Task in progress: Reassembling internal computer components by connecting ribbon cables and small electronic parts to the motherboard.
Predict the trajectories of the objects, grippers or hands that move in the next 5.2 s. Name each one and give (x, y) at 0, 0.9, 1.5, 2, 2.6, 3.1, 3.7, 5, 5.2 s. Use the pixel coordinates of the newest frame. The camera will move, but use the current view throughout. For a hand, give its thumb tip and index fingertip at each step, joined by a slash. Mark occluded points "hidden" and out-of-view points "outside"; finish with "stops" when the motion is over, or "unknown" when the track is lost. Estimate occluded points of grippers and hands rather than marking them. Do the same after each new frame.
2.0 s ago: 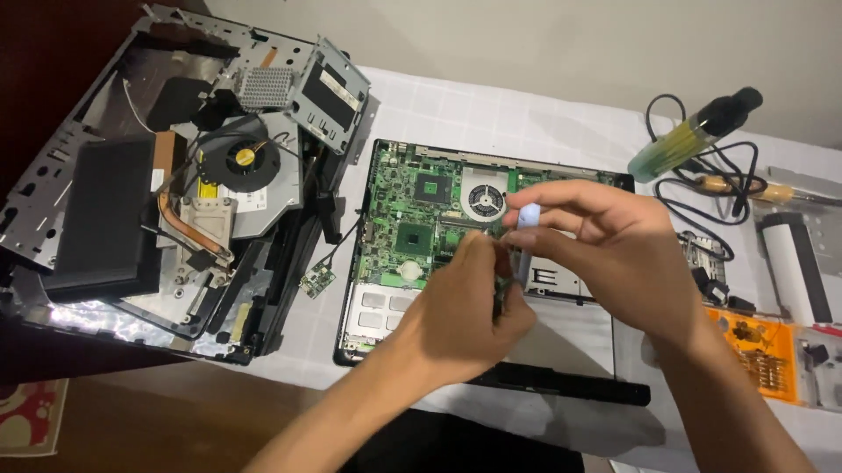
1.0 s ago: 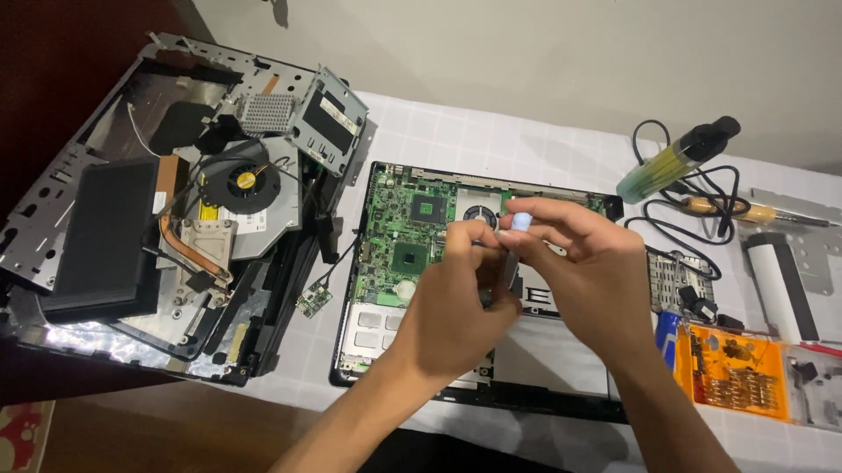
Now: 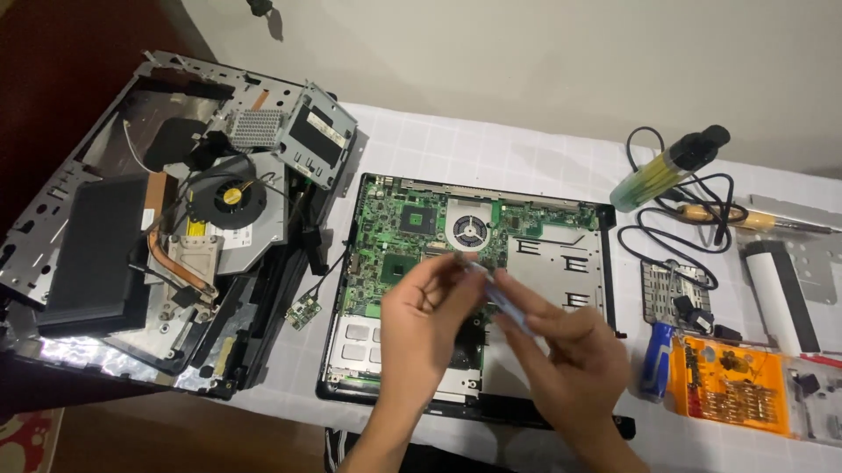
light blue pry tool with metal tip: (501, 298) (495, 314) (451, 315) (449, 334) (413, 344) (417, 325) (395, 292) (351, 346) (352, 347)
left hand: (484, 283)/(484, 261) (464, 287)/(469, 281) (329, 321)/(327, 295) (341, 317)/(345, 302) (337, 318)/(345, 304) (338, 318)/(346, 303) (338, 317)/(346, 302) (331, 367)/(374, 323) (338, 376)/(374, 323)
right hand: (503, 328)/(526, 336) (506, 344)/(511, 307) (472, 321)/(461, 304) (457, 350)/(453, 329) (435, 362)/(417, 336) (441, 336)/(419, 315) (435, 273)/(376, 303) (440, 272)/(411, 236) (461, 284)/(436, 248)

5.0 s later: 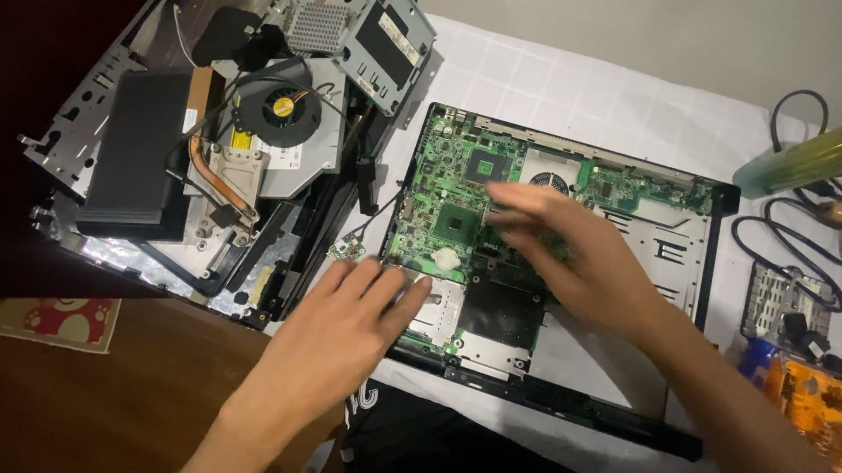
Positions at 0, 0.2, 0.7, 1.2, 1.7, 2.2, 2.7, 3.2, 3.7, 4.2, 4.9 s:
light blue pry tool with metal tip: (395, 301) (396, 301) (415, 328) (422, 312) (410, 297) (398, 282) (377, 293) (392, 298) (394, 291) (401, 280) (411, 265)
left hand: (370, 317)/(423, 281) (376, 328)/(423, 280) (432, 316)/(424, 312) (434, 306)/(427, 301) (411, 313)/(436, 285) (376, 300)/(437, 285) (354, 325)/(417, 296) (403, 325)/(425, 306) (371, 315)/(425, 307) (419, 316)/(440, 314) (361, 279)/(350, 248)
right hand: (511, 237)/(487, 188) (533, 255)/(512, 208) (531, 264)/(511, 239) (537, 263)/(517, 241) (534, 265)/(517, 244) (530, 268)/(512, 249) (532, 266)/(513, 249) (531, 266)/(512, 250) (532, 265)/(511, 250) (532, 267)/(511, 253) (452, 272)/(439, 287)

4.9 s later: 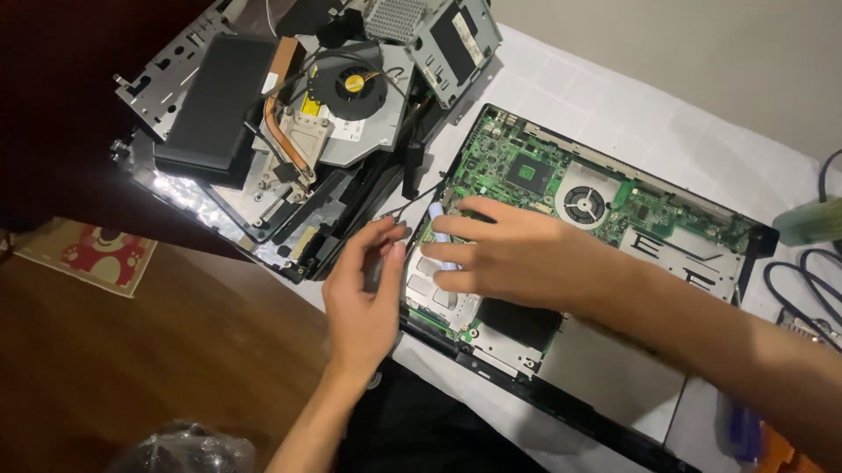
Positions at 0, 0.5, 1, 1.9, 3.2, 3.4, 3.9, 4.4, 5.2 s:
light blue pry tool with metal tip: (442, 250) (481, 274) (476, 302) (489, 309) (496, 321) (502, 325) (478, 325) (454, 308) (421, 247)
left hand: (396, 251)/(391, 222) (394, 252)/(388, 223) (395, 255)/(389, 227) (383, 253)/(386, 229) (447, 300)/(454, 292) (459, 308)/(467, 297) (389, 256)/(403, 235) (383, 256)/(394, 235) (396, 257)/(398, 231)
right hand: (479, 264)/(465, 275) (475, 295)/(456, 284) (457, 321)/(452, 305) (487, 325)/(474, 295) (473, 324)/(467, 303) (481, 325)/(472, 308) (464, 331)/(456, 306) (441, 314)/(429, 292) (458, 269)/(418, 273)

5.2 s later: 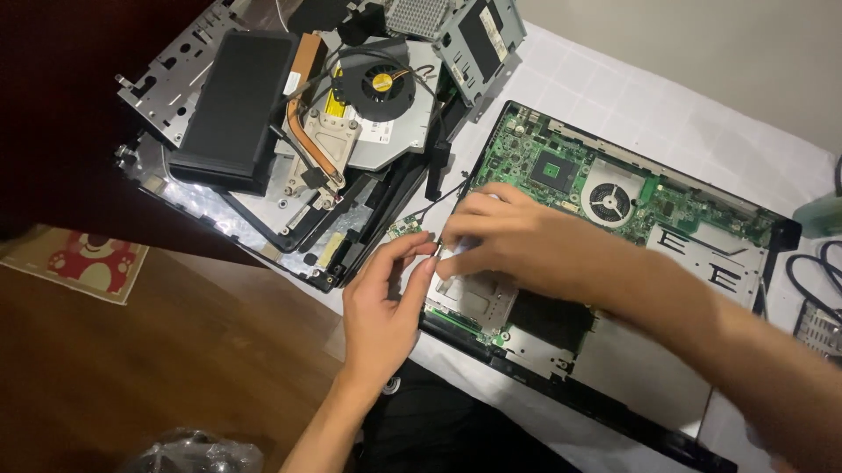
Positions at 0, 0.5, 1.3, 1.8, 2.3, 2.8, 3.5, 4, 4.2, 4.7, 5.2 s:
light blue pry tool with metal tip: (447, 252) (448, 242) (448, 240) (438, 237) (401, 240) (411, 255) (446, 272) (442, 273) (441, 274) (462, 301) (454, 294)
left hand: (428, 265)/(427, 237) (418, 260)/(425, 236) (434, 287)/(435, 260) (417, 302)/(463, 292) (417, 284)/(449, 267) (438, 277)/(473, 282) (453, 261)/(449, 262) (449, 273)/(470, 280) (437, 277)/(459, 282) (467, 294)/(469, 291) (454, 289)/(490, 300)
right hand: (486, 274)/(446, 279) (487, 254)/(468, 283) (467, 269)/(441, 278) (497, 246)/(455, 225) (603, 272)/(609, 241) (661, 271)/(669, 252) (668, 275)/(679, 252) (668, 273)/(675, 249) stops

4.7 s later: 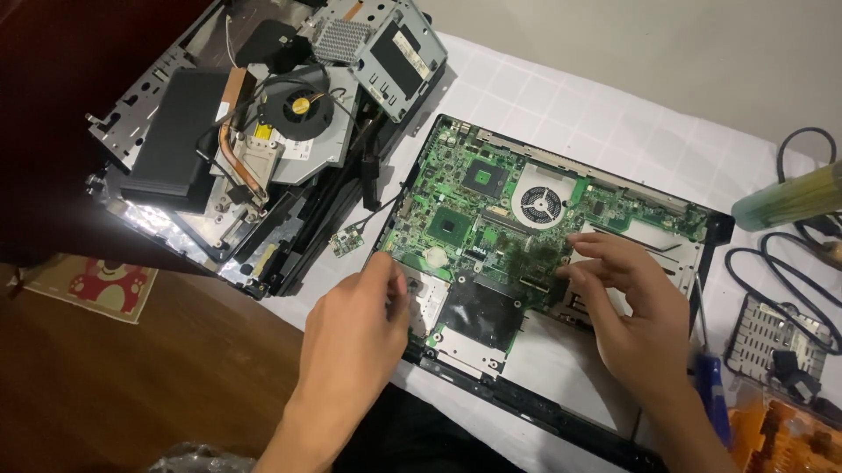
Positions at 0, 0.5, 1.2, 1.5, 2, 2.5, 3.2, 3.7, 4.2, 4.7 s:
light blue pry tool with metal tip: (389, 306) (380, 299) (366, 290) (365, 281) (361, 285) (393, 258) (420, 258) (342, 254) (362, 275) (331, 284)
left hand: (396, 299)/(395, 297) (381, 294)/(411, 304) (352, 305)/(393, 315) (355, 301)/(389, 316) (376, 295)/(354, 250) (422, 281)/(379, 211) (411, 303)/(437, 201) (367, 278)/(312, 205) (385, 295)/(335, 239) (368, 285)/(310, 273)

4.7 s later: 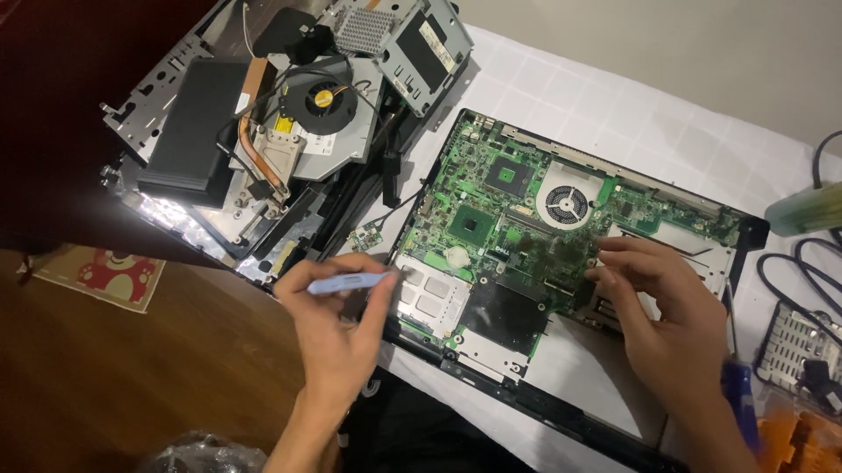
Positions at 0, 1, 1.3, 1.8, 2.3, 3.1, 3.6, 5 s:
light blue pry tool with metal tip: (357, 280) (378, 302) (404, 295) (418, 275) (416, 281) (374, 297) (386, 292) (433, 260)
left hand: (392, 281)/(336, 269) (400, 311)/(365, 298) (403, 314)/(400, 286) (404, 300)/(420, 271) (403, 300)/(423, 270) (371, 319)/(365, 294) (378, 306)/(386, 275) (426, 280)/(442, 247)
right hand: (606, 272)/(601, 261) (607, 273)/(600, 262) (602, 272)/(597, 265) (604, 267)/(598, 260) (605, 267)/(598, 261) (603, 271)/(598, 258) (603, 270)/(596, 262) (588, 289)/(593, 263)

